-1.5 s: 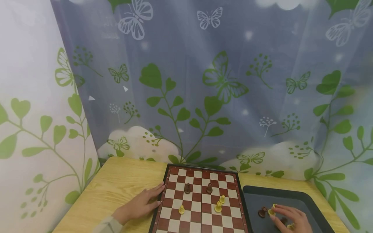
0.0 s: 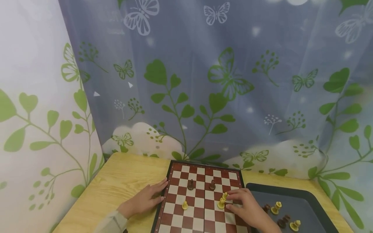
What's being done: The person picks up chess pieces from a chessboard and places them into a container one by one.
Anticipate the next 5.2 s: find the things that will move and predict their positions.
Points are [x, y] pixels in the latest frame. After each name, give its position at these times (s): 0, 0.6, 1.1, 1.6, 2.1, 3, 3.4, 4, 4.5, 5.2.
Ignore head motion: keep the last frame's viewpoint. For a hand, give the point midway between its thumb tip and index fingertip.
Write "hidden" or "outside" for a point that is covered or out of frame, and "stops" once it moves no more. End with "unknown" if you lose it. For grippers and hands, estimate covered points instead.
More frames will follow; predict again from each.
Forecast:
small cream chess pawn: [225, 197] [225, 197] [225, 196] [225, 196] [227, 191] [250, 189] [262, 192] [282, 199] [291, 206] [295, 212]
right hand: [224, 199] [222, 194] [223, 192] [222, 191] [224, 185] [245, 183] [257, 186] [276, 191] [283, 196] [288, 203]

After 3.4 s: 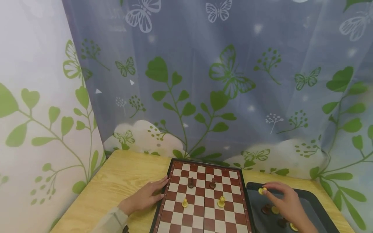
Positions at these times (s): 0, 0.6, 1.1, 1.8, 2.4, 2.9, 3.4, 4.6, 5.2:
small cream chess pawn: [262, 191] [283, 198] [291, 205] [296, 211] [294, 211] [289, 223] stops
right hand: [258, 185] [277, 190] [284, 195] [289, 203] [289, 204] [288, 203] [277, 199] [219, 197] [218, 198]

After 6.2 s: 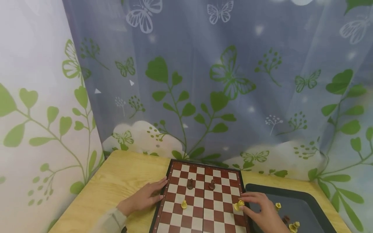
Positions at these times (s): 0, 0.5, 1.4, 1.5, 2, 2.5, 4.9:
tall cream chess piece: [238, 206] [258, 212] [271, 220] [271, 221] [273, 219] [290, 218] [310, 232]
right hand: [236, 198] [255, 205] [267, 210] [268, 211] [269, 209] [284, 207] [295, 211]

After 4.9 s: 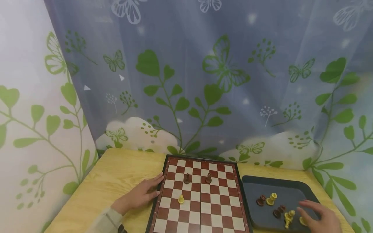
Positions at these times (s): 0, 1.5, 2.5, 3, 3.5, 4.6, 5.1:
small cream chess pawn: [181, 199] [181, 199] [180, 199] [180, 202] [189, 198] [225, 206] [245, 217]
right hand: [291, 200] [184, 195] [181, 195] [179, 197] [188, 194] [222, 200] [240, 209]

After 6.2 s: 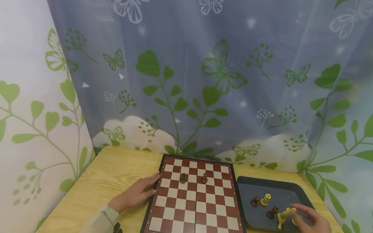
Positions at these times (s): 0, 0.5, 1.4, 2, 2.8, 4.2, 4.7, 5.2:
small cream chess pawn: [291, 211] [297, 219] [290, 223] stops
dark brown chess piece: [204, 179] [204, 179] [204, 179] [204, 179] [204, 179] [203, 176] [202, 172] [210, 169]
right hand: [286, 202] [290, 209] [288, 212] [271, 197] [212, 177] [203, 171] [203, 166] [210, 164]

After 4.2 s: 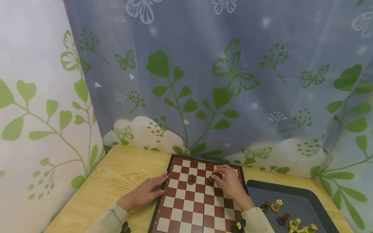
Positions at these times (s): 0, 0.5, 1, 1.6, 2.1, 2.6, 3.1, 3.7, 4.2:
dark brown chess piece: [211, 179] [211, 174] [219, 171] [233, 173] [250, 176] [268, 182] [294, 194] [297, 201] [298, 209]
right hand: [211, 173] [211, 168] [218, 166] [232, 165] [247, 170] [265, 176] [290, 185] [292, 191] [291, 199]

